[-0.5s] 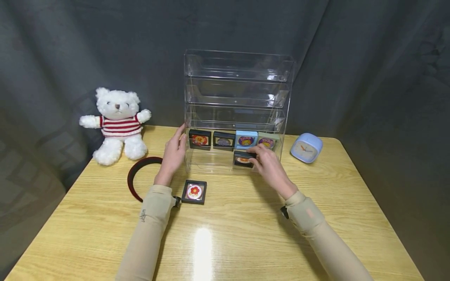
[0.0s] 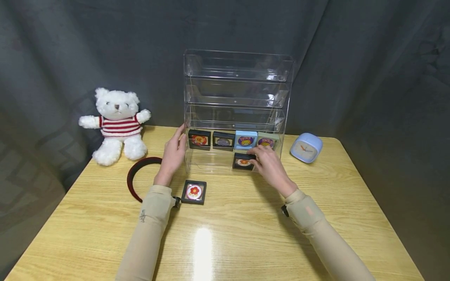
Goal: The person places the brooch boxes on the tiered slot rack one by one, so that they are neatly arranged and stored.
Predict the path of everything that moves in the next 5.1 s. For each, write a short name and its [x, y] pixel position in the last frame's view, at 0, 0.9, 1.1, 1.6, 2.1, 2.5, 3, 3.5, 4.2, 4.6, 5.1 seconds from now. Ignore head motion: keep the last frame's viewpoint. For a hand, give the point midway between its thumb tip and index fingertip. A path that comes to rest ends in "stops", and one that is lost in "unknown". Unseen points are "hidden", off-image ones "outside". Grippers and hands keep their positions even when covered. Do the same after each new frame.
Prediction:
right hand: [252, 158] [251, 161] [251, 160] [244, 158] [215, 178] [206, 193] [200, 196] [200, 195] [201, 197] [201, 196] [202, 188]

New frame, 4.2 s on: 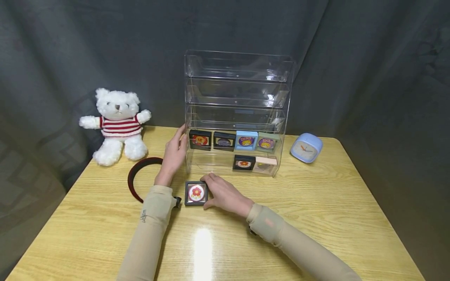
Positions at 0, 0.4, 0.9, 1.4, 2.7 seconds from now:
black square brooch box with red flower: [197, 193] [196, 193] [198, 196] [204, 184] [222, 162]
right hand: [202, 197] [202, 196] [203, 188] [209, 179] [228, 160]

